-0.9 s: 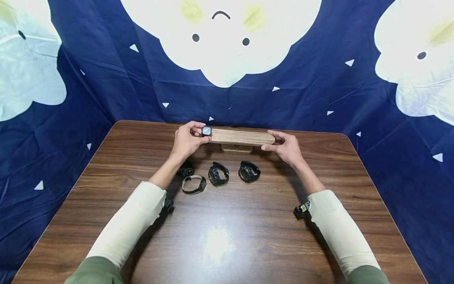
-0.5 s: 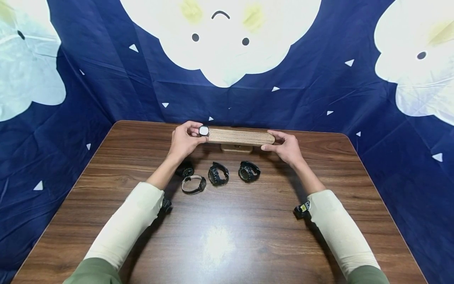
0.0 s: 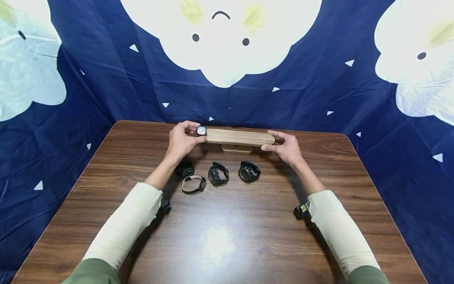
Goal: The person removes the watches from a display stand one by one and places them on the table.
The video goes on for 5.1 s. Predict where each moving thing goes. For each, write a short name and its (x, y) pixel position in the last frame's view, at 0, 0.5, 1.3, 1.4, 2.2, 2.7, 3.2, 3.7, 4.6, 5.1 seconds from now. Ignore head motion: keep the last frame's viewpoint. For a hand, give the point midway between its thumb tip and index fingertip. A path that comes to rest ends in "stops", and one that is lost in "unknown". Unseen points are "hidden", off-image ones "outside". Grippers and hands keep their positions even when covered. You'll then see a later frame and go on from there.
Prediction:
slim watch with dark square face: (201, 132) (200, 131) (199, 130) (199, 130) (206, 136) (212, 142) (221, 147) (225, 151) (229, 155) (236, 162)
left hand: (196, 132) (194, 131) (194, 131) (194, 131) (201, 137) (208, 142) (218, 148) (221, 151) (226, 155) (232, 164)

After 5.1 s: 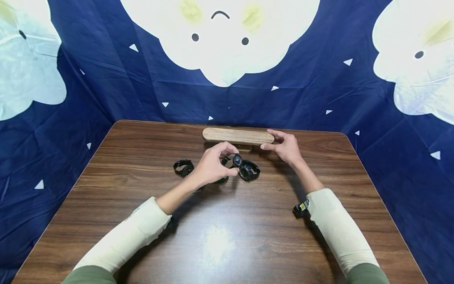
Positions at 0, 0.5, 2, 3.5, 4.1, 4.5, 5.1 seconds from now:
slim watch with dark square face: (236, 161) (240, 169) (244, 189) (244, 189) (243, 189) stops
left hand: (232, 163) (237, 172) (242, 195) (243, 194) (244, 193) (242, 186) (223, 160)
right hand: (259, 138) (259, 138) (259, 138) (259, 138) (259, 138) (261, 136) (272, 136)

